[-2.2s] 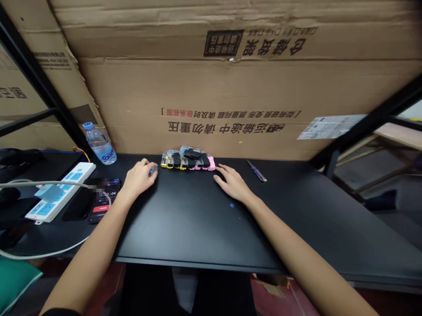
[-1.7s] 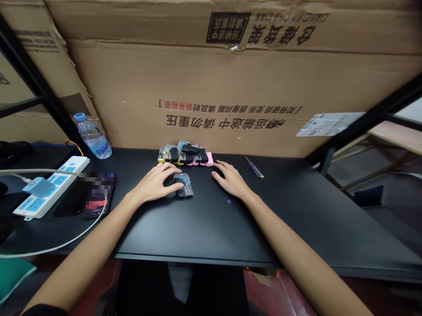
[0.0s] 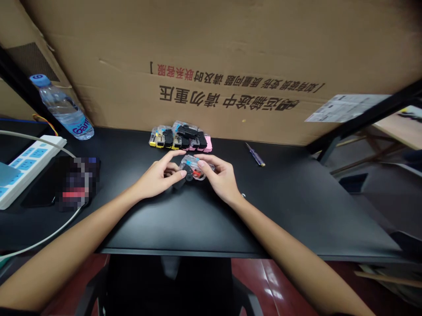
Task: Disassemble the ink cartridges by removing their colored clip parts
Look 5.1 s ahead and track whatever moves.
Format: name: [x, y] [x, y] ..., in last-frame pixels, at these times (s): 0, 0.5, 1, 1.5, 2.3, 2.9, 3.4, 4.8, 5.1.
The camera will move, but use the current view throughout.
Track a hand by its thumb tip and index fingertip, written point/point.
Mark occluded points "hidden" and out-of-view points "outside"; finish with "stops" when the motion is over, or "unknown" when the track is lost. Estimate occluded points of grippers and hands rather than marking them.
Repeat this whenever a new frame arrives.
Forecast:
clear and black plastic cartridge with red clip: [189, 169] [188, 164] [193, 161] [201, 162] [199, 170] [195, 171] [196, 170] [180, 169] [183, 170]
left hand: [186, 173]/[187, 155] [180, 158]/[185, 161] [185, 171]/[182, 159] [185, 172]/[184, 167] [177, 168]/[180, 171] [190, 179]/[194, 166] [191, 178]/[196, 169] [186, 176]/[178, 169] [183, 175]/[181, 169]
right hand: [197, 162]/[193, 157] [196, 168]/[195, 158] [204, 163]/[204, 157] [195, 172]/[192, 179] [207, 160]/[199, 149] [199, 174]/[193, 161] [197, 173]/[189, 162] [189, 174]/[192, 173] [185, 174]/[187, 180]

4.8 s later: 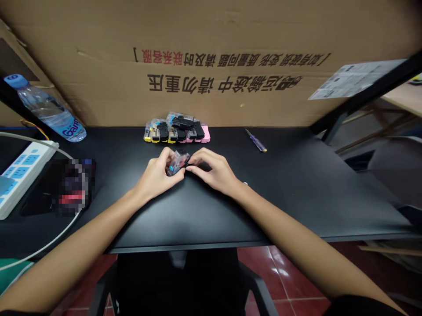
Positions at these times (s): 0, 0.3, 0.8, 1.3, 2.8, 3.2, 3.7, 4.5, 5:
clear and black plastic cartridge with red clip: [177, 163] [181, 164] [192, 165] [194, 165] [188, 161] [184, 159] [158, 142] [170, 146] [163, 145]
left hand: [184, 170]/[175, 164] [181, 169]/[178, 163] [183, 172]/[188, 155] [185, 172]/[188, 157] [186, 168]/[190, 156] [185, 166]/[188, 157] [168, 145]/[167, 147] [172, 146]/[173, 143] [168, 144]/[164, 143]
right hand: [187, 168]/[190, 166] [183, 168]/[186, 174] [184, 164]/[188, 180] [184, 163]/[189, 178] [188, 166]/[191, 173] [189, 166]/[192, 171] [193, 163]/[193, 167] [184, 174]/[182, 177] [195, 164]/[191, 157]

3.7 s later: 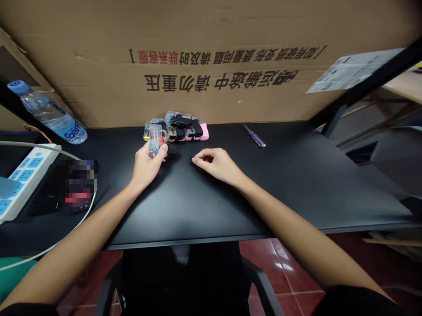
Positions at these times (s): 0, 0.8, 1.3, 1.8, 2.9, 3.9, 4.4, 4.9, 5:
clear and black plastic cartridge with red clip: [158, 141] [169, 144] [162, 144] [167, 147] [179, 153] [179, 153] [177, 153] [159, 142] [160, 142]
left hand: [167, 144]/[166, 146] [171, 145]/[172, 141] [167, 143]/[163, 142] [172, 148]/[168, 148] [183, 155]/[182, 151] [183, 155]/[182, 151] [183, 156]/[183, 151] [163, 141]/[160, 144] [164, 142]/[160, 145]
right hand: [192, 160]/[193, 165] [184, 172]/[182, 175] [195, 161]/[190, 155] [193, 159]/[188, 160] [186, 158]/[189, 159] [186, 161]/[185, 156] [185, 162]/[186, 159] [192, 161]/[189, 162] [191, 161]/[187, 161]

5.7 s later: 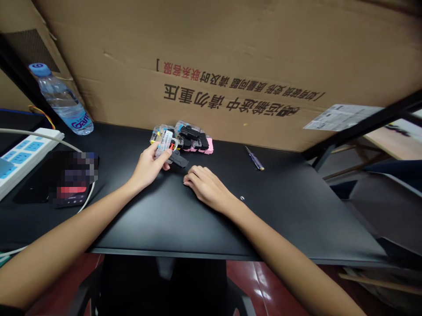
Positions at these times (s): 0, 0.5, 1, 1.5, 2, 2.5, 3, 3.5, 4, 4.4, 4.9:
clear and black plastic cartridge with red clip: [169, 149] [183, 163] [184, 166] [184, 166] [182, 166] [182, 167] [183, 166] [183, 163] stops
left hand: [172, 149]/[169, 154] [187, 167]/[187, 159] [187, 170]/[190, 159] [186, 169]/[189, 158] [187, 167]/[187, 163] [188, 166]/[186, 167] [188, 167]/[188, 163] [188, 167]/[189, 157] [187, 168]/[189, 153] stops
right hand: [185, 180]/[187, 185] [197, 169]/[196, 174] [193, 174]/[191, 177] [192, 176]/[190, 177] [191, 173]/[191, 177] [189, 174]/[191, 176] [190, 172]/[192, 176] [192, 173]/[192, 177] [193, 173]/[191, 176] stops

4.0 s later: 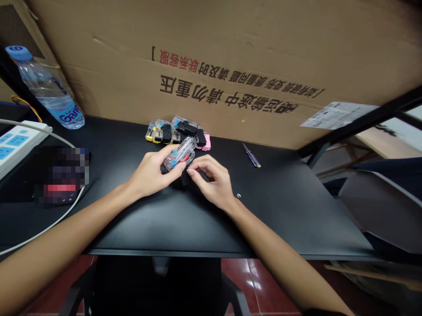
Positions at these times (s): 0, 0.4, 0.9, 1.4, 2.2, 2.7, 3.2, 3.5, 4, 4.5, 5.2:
clear and black plastic cartridge with red clip: [180, 158] [181, 158] [181, 158] [180, 158] [172, 154] [175, 156] [178, 157] stops
left hand: [183, 165]/[186, 149] [184, 164]/[186, 148] [184, 164]/[186, 148] [183, 163]/[185, 148] [176, 157]/[177, 146] [179, 160]/[181, 149] [180, 163]/[182, 149] [180, 164]/[182, 148] [182, 166]/[184, 148] stops
right hand: [190, 170]/[188, 173] [190, 170]/[189, 172] [190, 171]/[189, 170] [191, 171]/[191, 168] [188, 173]/[192, 172] [185, 171]/[184, 167] [184, 170]/[185, 166] [184, 167]/[183, 166] [185, 168]/[183, 171] stops

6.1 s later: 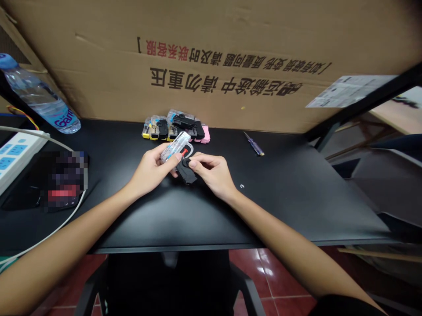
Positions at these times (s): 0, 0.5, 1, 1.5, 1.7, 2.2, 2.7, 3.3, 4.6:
left hand: [187, 155]/[185, 155] [184, 154]/[183, 153] [184, 164]/[181, 155] [186, 155]/[180, 156] [188, 155]/[181, 156] [189, 159]/[183, 156] [192, 162]/[188, 159] [190, 160]/[185, 158] [180, 157]/[186, 147]
right hand: [187, 162]/[186, 169] [187, 161]/[186, 169] [190, 163]/[190, 169] [192, 161]/[189, 159] [190, 162]/[190, 161] [188, 165]/[191, 167] [194, 155]/[197, 172] [191, 163]/[195, 170] [194, 151]/[192, 148]

